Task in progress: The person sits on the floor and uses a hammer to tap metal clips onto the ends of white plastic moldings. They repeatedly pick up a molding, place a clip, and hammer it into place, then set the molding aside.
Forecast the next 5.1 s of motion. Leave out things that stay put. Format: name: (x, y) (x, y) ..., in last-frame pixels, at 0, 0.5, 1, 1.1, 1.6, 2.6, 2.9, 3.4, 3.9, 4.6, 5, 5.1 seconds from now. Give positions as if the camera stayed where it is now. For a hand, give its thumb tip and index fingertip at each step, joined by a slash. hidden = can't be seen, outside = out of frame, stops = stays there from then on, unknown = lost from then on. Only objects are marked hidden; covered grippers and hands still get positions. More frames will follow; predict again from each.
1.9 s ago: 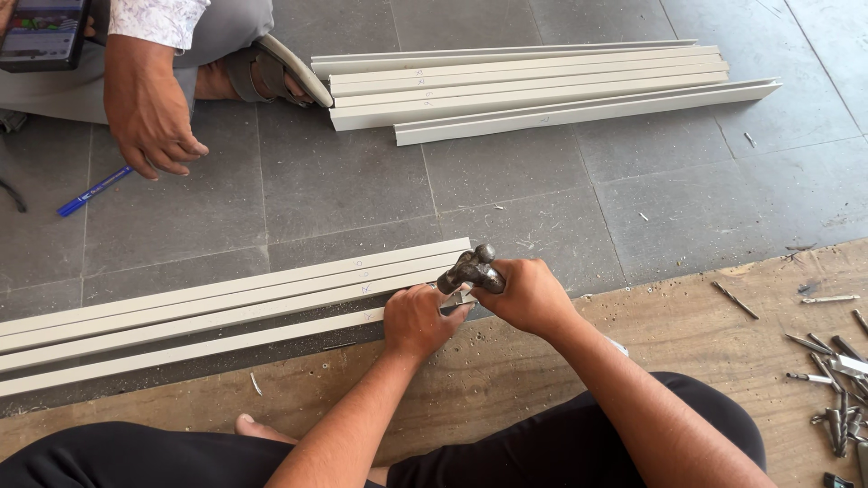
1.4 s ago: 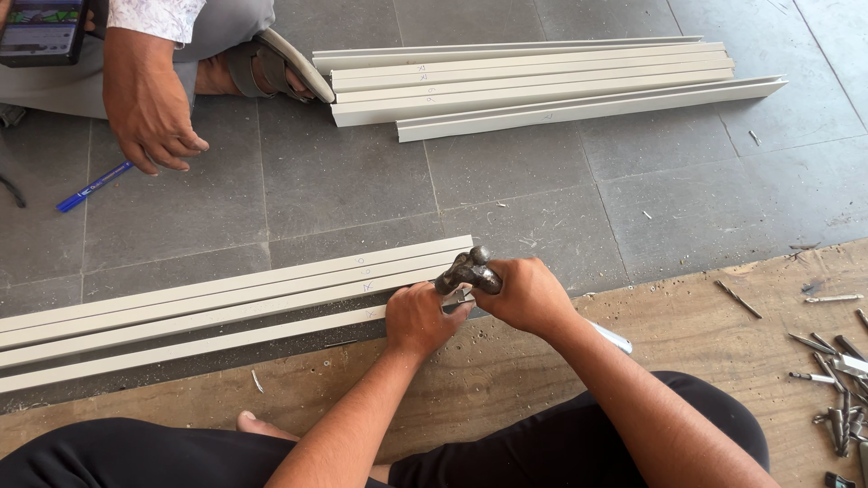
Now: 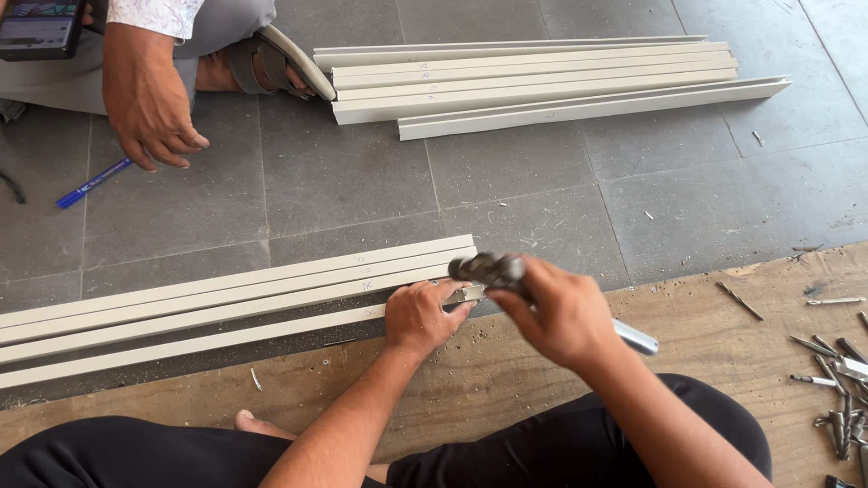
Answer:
ball-peen hammer: (532, 290) (489, 274) (494, 258) (519, 243) (552, 232) (546, 232) (544, 233) (537, 237) (530, 240) (500, 249) stops
small metal clip: (462, 296) (455, 297) (461, 294) (461, 294) (450, 267) stops
left hand: (469, 305)/(459, 287) (466, 306)/(456, 287) (469, 305)/(460, 286) (471, 305)/(464, 285) (453, 280)/(443, 260) (458, 293)/(449, 266) (459, 287)/(449, 266) stops
right hand: (490, 291)/(508, 278) (473, 292)/(493, 283) (476, 270)/(489, 274) (495, 256)/(504, 260) (527, 238)/(533, 240) (523, 245)/(529, 247) (521, 246)/(529, 248) (517, 249)/(525, 251) (511, 254)/(522, 258) (483, 266)/(495, 266) stops

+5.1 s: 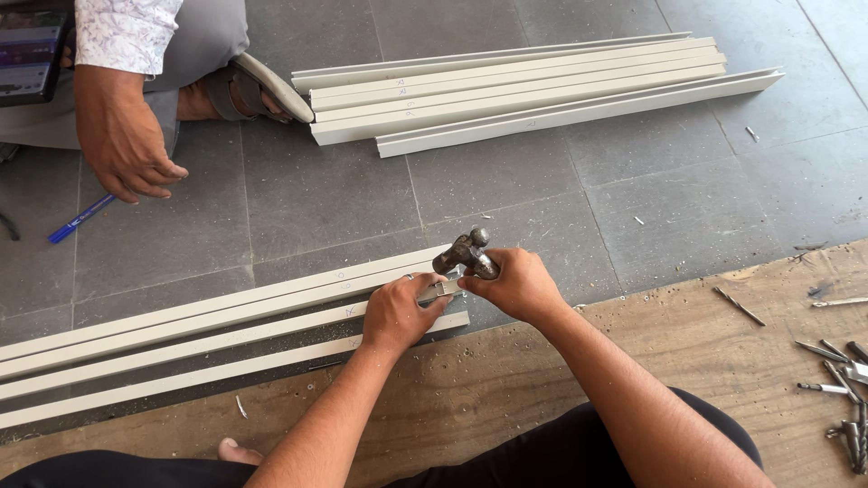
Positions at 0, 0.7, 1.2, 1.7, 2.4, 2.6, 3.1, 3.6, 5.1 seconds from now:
ball-peen hammer: (483, 267) (536, 297) (483, 268) (474, 269) (492, 253) (495, 257) (526, 293) (533, 300) (465, 273)
right hand: (463, 283)/(485, 285) (487, 282)/(500, 276) (466, 281)/(488, 283) (458, 279)/(478, 283) (463, 261)/(483, 268) (470, 259)/(494, 265) (477, 273)/(497, 269) (467, 285)/(490, 277) (451, 285)/(470, 284)

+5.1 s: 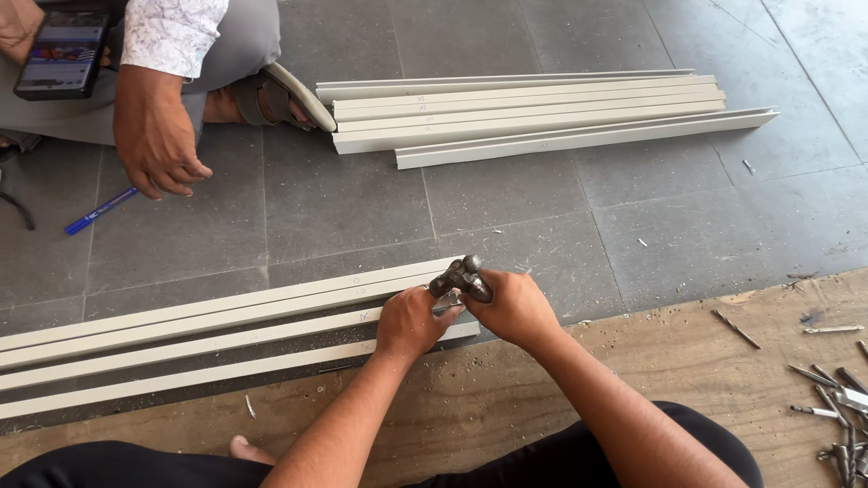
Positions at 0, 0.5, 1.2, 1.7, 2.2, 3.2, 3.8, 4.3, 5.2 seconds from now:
ball-peen hammer: (477, 287) (478, 285) (535, 256) (528, 259) (525, 261) (524, 262) (522, 262) stops
small metal clip: (449, 302) (446, 303) (452, 295) (453, 283) stops
long white plastic molding: (240, 338) (239, 338) (246, 358) stops
left hand: (456, 311)/(440, 302) (454, 308)/(444, 290) (459, 311)/(448, 298) (451, 296)/(444, 277) (449, 302)/(443, 282) (452, 304)/(446, 281) stops
right hand: (463, 298)/(482, 298) (468, 290)/(481, 295) (518, 261)/(531, 274) (510, 265)/(526, 275) (510, 266)/(525, 276) (509, 269)/(522, 278) (506, 269)/(518, 277) (504, 270)/(517, 279) (499, 272)/(514, 281)

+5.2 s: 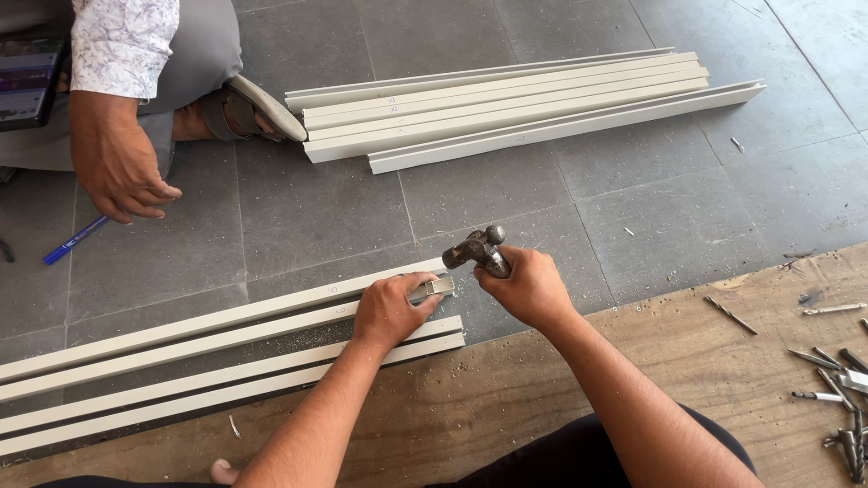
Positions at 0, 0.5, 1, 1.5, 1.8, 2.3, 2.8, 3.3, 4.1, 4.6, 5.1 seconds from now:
ball-peen hammer: (495, 263) (480, 266) (475, 269) (507, 252) (515, 277) (478, 268) (473, 267) (465, 270) (477, 258) (497, 295) (463, 272)
right hand: (478, 271)/(494, 280) (464, 276)/(482, 285) (461, 281)/(479, 286) (484, 255)/(505, 257) (477, 275)/(493, 265) (459, 282)/(474, 281) (453, 278)/(469, 283) (447, 282)/(465, 286) (452, 269)/(473, 277) (458, 282)/(467, 272) (444, 287)/(467, 287)

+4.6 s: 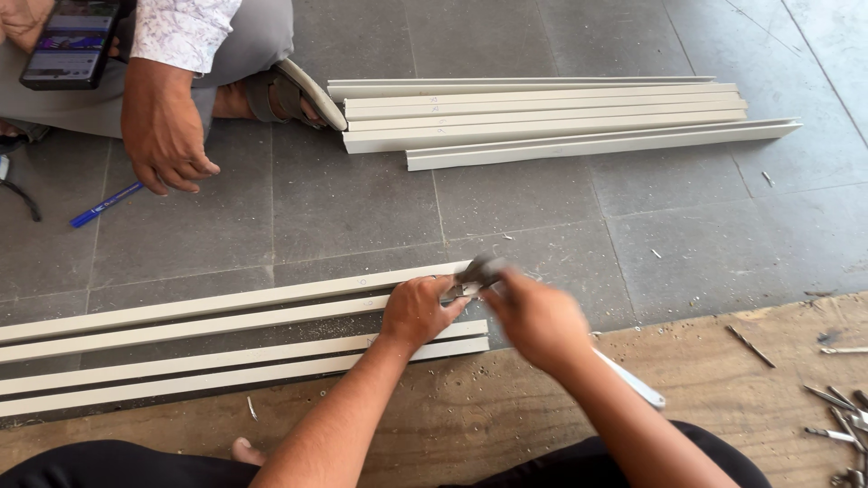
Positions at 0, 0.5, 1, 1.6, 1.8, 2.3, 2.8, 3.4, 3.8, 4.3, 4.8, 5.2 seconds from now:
ball-peen hammer: (529, 304) (491, 278) (535, 256) (559, 258) (557, 256) (551, 257) (546, 256) (524, 235) (509, 242) (503, 242) (519, 237) (507, 249)
small metal clip: (458, 291) (458, 292) (455, 275) stops
left hand: (465, 302)/(458, 283) (467, 304)/(456, 285) (460, 286)/(455, 270) stops
right hand: (492, 288)/(500, 278) (472, 292)/(494, 293) (504, 262)/(512, 269) (529, 259)/(537, 267) (529, 259)/(536, 266) (522, 259)/(530, 264) (519, 260)/(527, 264) (498, 250)/(509, 255) (486, 263)/(500, 268) (482, 262)/(496, 269) (495, 236)/(510, 255) (480, 259)/(504, 261)

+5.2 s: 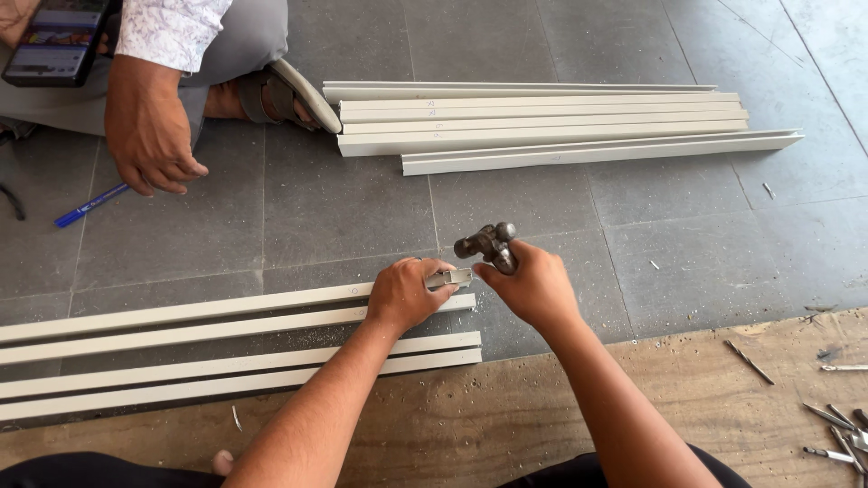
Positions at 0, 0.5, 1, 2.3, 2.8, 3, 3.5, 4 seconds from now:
ball-peen hammer: (503, 259) (502, 255) (516, 252) (491, 253) (478, 262) (484, 262) (517, 292) (548, 267)
right hand: (475, 269)/(500, 272) (472, 267)/(494, 272) (485, 252)/(507, 265) (471, 265)/(487, 277) (457, 272)/(472, 283) (457, 266)/(476, 282) (476, 269)/(495, 271) (530, 262)/(548, 263)

